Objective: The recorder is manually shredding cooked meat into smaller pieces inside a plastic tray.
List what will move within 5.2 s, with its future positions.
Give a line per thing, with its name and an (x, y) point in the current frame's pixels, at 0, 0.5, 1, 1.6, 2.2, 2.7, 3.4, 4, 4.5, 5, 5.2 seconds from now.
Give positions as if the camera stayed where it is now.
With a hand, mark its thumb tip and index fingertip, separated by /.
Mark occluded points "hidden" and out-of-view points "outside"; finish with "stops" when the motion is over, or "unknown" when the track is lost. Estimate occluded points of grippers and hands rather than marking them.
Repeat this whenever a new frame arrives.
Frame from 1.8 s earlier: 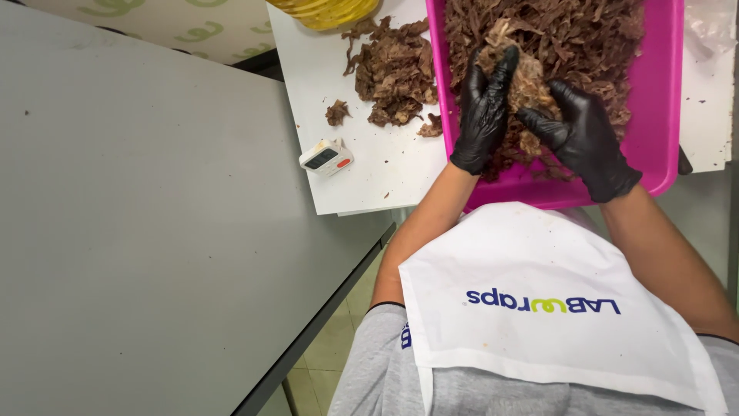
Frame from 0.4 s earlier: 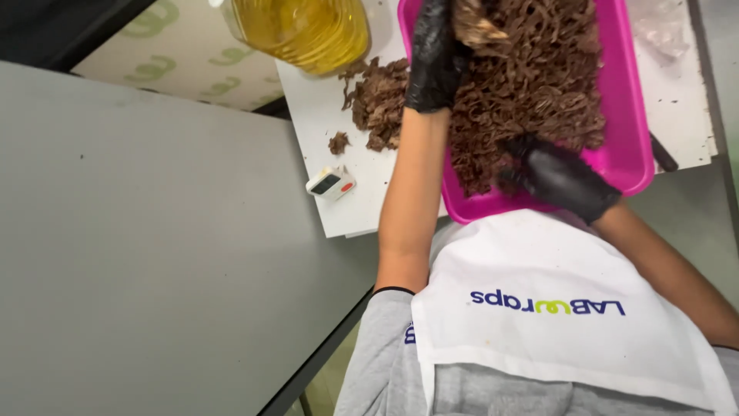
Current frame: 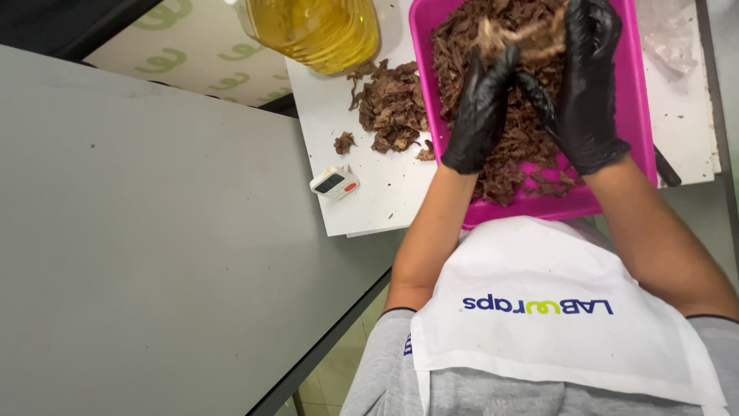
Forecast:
chunk of cooked meat: (520, 40) (516, 54) (518, 65) (490, 101) (501, 92) (525, 92) (506, 70) (494, 88) (488, 93) (515, 64) (512, 64)
left hand: (506, 72)/(507, 45) (508, 75)/(500, 57) (512, 83)/(500, 64) (475, 113)/(493, 110) (504, 100)/(510, 93) (525, 108)/(524, 85) (514, 80)/(513, 57) (499, 91)/(506, 75) (469, 79)/(471, 70) (495, 94)/(496, 72) (506, 92)/(497, 63)
right hand: (522, 74)/(574, 12) (536, 70)/(538, 60) (547, 45)/(542, 56) (566, 31)/(565, 47) (556, 49)/(550, 54) (539, 65)/(547, 62) (529, 72)/(534, 58) (562, 24)/(543, 43) (520, 93)/(512, 75) (523, 80)/(523, 73) (528, 77)/(536, 50)

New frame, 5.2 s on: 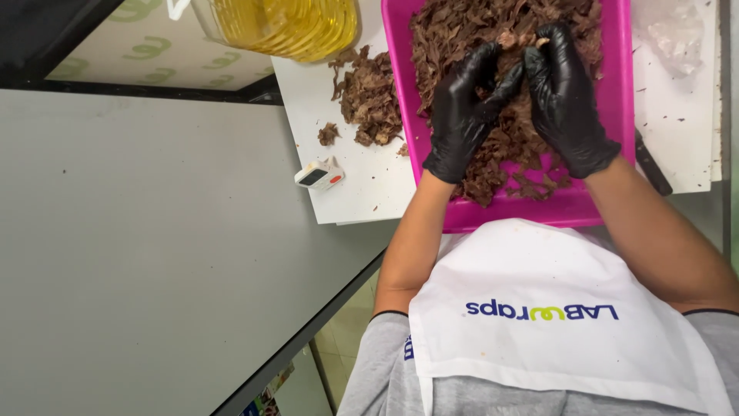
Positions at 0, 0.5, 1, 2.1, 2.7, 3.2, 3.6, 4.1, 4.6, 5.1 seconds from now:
chunk of cooked meat: (516, 43) (519, 46) (551, 43) (630, 61) (516, 67) (548, 54) (551, 53) (570, 36) (614, 46) (549, 38)
left hand: (508, 77)/(498, 42) (508, 56)/(507, 24) (514, 66)/(520, 47) (421, 61)/(431, 59) (488, 69)/(483, 40) (491, 68)/(495, 49) (520, 75)/(516, 52) (514, 72)/(514, 47) (460, 46)/(459, 31) (495, 60)/(498, 42)
right hand: (535, 58)/(544, 25) (537, 61)/(532, 47) (562, 47)/(563, 27) (658, 30)/(623, 50) (526, 79)/(518, 45) (529, 70)/(534, 42) (529, 64)/(536, 43) (542, 57)/(549, 32) (573, 59)/(573, 46) (533, 51)/(530, 33)

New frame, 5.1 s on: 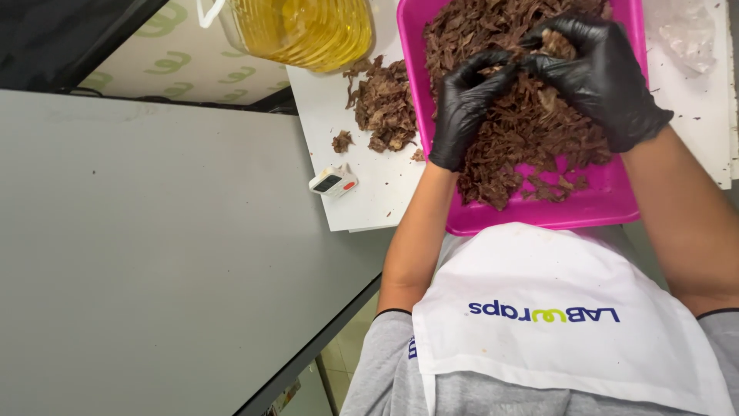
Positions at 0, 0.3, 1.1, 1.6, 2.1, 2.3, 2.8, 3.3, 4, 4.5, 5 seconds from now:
chunk of cooked meat: (552, 46) (543, 59) (541, 53) (574, 47) (557, 66) (565, 66) (550, 86) (538, 65) (520, 44) (516, 66) (527, 56)
left hand: (500, 69)/(503, 52) (496, 59)/(493, 47) (502, 70)/(507, 56) (474, 66)/(464, 56) (487, 49)/(484, 25) (494, 63)/(501, 39) (441, 77)/(446, 63) (375, 96)/(368, 82) (514, 68)/(507, 36) (509, 76)/(509, 47) (506, 68)/(501, 48)
right hand: (536, 57)/(533, 41) (520, 83)/(527, 66) (516, 66)/(524, 51) (579, 3)/outside (536, 58)/(517, 40) (556, 43)/(534, 43) (555, 32)/(520, 49) (546, 72)/(541, 64) (525, 69)/(536, 43) (516, 65)/(525, 24) (550, 43)/(555, 35)

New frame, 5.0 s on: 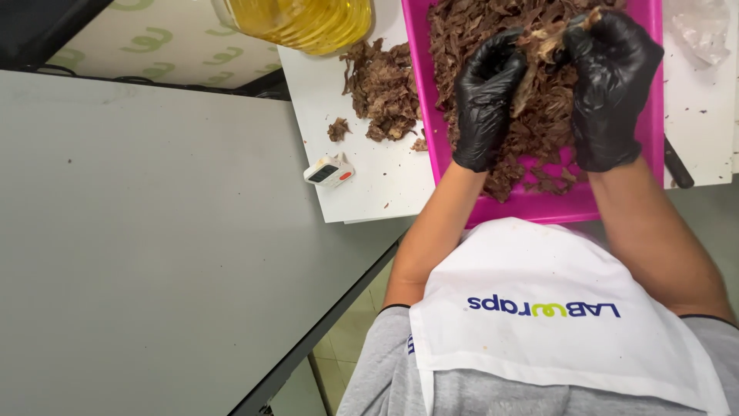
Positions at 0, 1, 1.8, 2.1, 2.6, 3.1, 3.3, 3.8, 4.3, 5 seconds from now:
chunk of cooked meat: (543, 49) (555, 45) (521, 72) (501, 69) (520, 81) (498, 73) (499, 70) (626, 127) (609, 86) (594, 76)
left hand: (517, 60)/(513, 39) (549, 65)/(549, 35) (465, 27)/(488, 24) (439, 38)/(453, 44) (488, 35)/(507, 18) (448, 15)/outside outside (458, 42)/(473, 34) (550, 106)/(567, 75) (562, 105)/(564, 83)
right hand: (572, 35)/(577, 27) (596, 30)/(599, 24) (580, 72)/(583, 73) (611, 58)/(614, 66) (540, 88)/(534, 56) (551, 115)/(552, 118) (565, 131)/(568, 131) (650, 108)/(634, 117) (636, 73)/(610, 79) (592, 49)/(596, 56)

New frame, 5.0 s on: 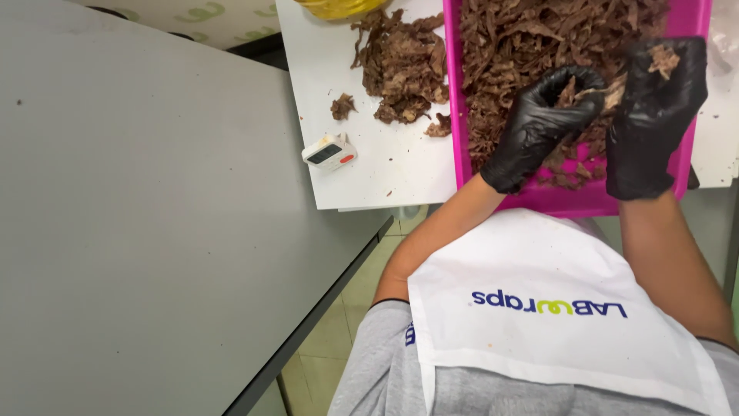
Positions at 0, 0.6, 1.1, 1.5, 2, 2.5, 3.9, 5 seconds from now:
chunk of cooked meat: (629, 81) (736, 40) (661, 61) (657, 74) (654, 83) (640, 89) (545, 47) (602, 50)
left hand: (589, 108)/(593, 85) (541, 111)/(546, 97) (561, 63)/(602, 57) (600, 69)/(606, 56) (558, 70)/(605, 53) (576, 72)/(588, 56) (531, 94)/(543, 73) (586, 74)/(587, 39)
right hand: (637, 51)/(637, 59) (685, 44)/(696, 29) (637, 58)/(644, 64) (635, 64)/(648, 68) (649, 72)/(656, 83) (641, 85)/(645, 91) (520, 59)/(525, 44) (640, 40)/(645, 43)

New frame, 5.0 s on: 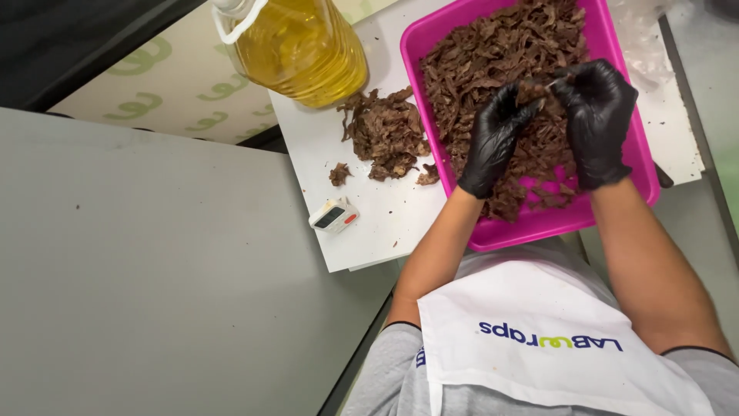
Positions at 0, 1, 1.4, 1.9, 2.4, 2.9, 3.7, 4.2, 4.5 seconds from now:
chunk of cooked meat: (536, 90) (535, 89) (556, 98) (535, 91) (512, 77) (534, 84) (507, 83) (501, 98) (499, 94)
left hand: (530, 110)/(524, 83) (521, 90)/(516, 65) (505, 80)/(502, 68) (513, 107)/(510, 84) (496, 88)/(492, 70) (472, 88)/(465, 71) (503, 96)/(502, 73) (490, 90)/(492, 83) (491, 85)/(502, 83)
right hand: (559, 79)/(564, 80) (558, 79)/(557, 72) (563, 89)/(562, 82) (546, 93)/(549, 79) (542, 91)/(535, 80) (536, 94)/(538, 85) (530, 84)/(510, 93) stops

